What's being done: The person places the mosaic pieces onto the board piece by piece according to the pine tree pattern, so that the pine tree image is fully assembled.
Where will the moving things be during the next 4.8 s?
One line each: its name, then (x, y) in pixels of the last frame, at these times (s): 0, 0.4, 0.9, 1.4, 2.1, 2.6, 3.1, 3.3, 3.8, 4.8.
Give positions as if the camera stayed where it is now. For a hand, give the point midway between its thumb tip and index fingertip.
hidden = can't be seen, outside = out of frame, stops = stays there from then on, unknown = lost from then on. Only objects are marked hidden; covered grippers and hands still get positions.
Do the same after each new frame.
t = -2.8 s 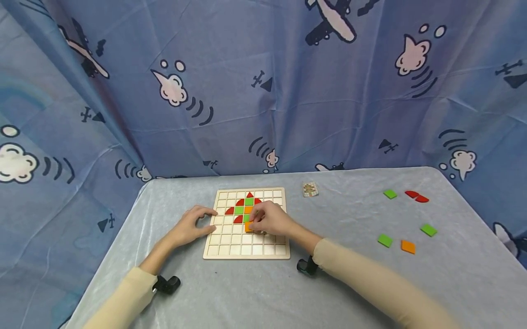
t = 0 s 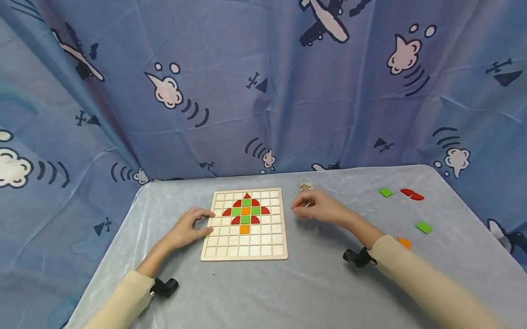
green square tile: (380, 238) (380, 238) (380, 238) (380, 238) (380, 238) (380, 237) (378, 233) (371, 228) (340, 217) (278, 203)
right hand: (301, 210) (330, 207) (357, 211) (381, 210) (387, 234) (386, 237) (382, 233) (377, 229) (345, 217) (285, 203)

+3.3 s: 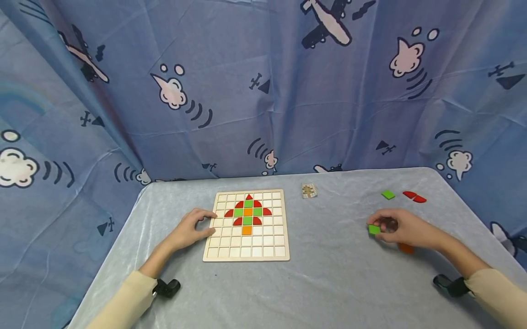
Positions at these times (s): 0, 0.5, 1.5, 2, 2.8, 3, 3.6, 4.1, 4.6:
green square tile: (374, 229) (342, 218) (280, 204) (247, 218) (237, 226) (236, 229) stops
right hand: (380, 231) (348, 219) (288, 204) (257, 216) (246, 224) stops

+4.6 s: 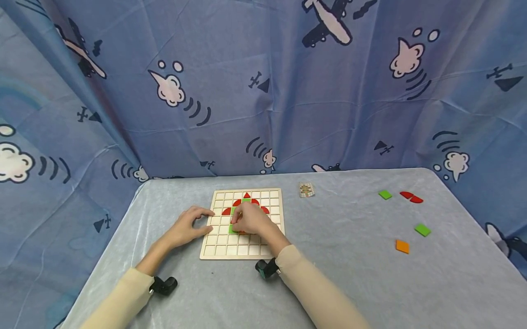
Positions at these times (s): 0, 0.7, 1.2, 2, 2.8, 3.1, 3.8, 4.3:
green square tile: (422, 230) (422, 230) (422, 230) (422, 230) (422, 230) (422, 230) (420, 228) (398, 216)
right hand: (243, 227) (266, 211) (307, 204) (378, 216) (422, 219) (422, 226) (423, 229) (402, 219)

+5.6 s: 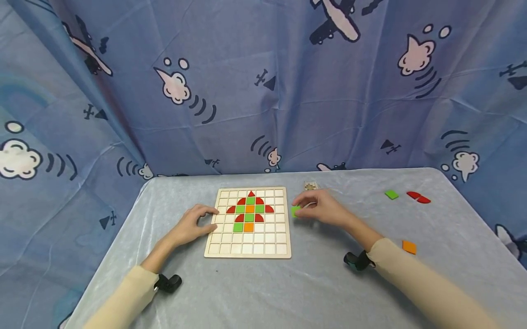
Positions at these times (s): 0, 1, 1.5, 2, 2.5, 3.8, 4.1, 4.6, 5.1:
green square tile: (296, 210) (262, 223) (259, 227) stops
right hand: (303, 210) (270, 221) (268, 224) (267, 226) (269, 225) (417, 183) (422, 188) (417, 193) (417, 190)

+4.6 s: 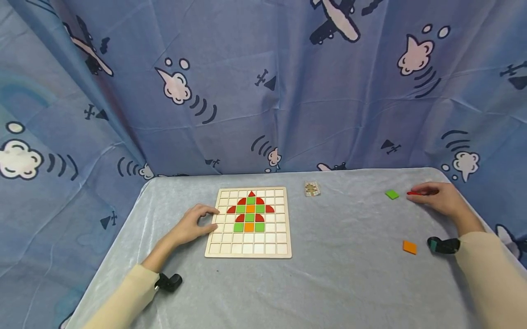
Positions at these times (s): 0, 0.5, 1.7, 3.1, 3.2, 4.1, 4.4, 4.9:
red quarter-circle tile: (414, 193) (414, 189) (354, 185) (286, 203) (280, 205) (233, 216) (228, 217) (227, 226)
right hand: (418, 193) (417, 190) (359, 186) (295, 203) (288, 204) (243, 215) (238, 215) (237, 224)

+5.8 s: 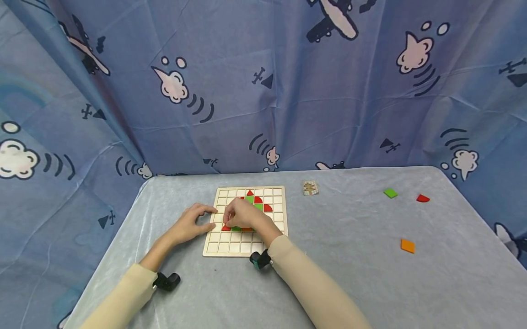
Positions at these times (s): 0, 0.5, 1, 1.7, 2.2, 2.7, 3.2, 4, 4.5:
right hand: (235, 225) (233, 228) (232, 228) (230, 222) (247, 211) (292, 202) (349, 202) (422, 193) (423, 198)

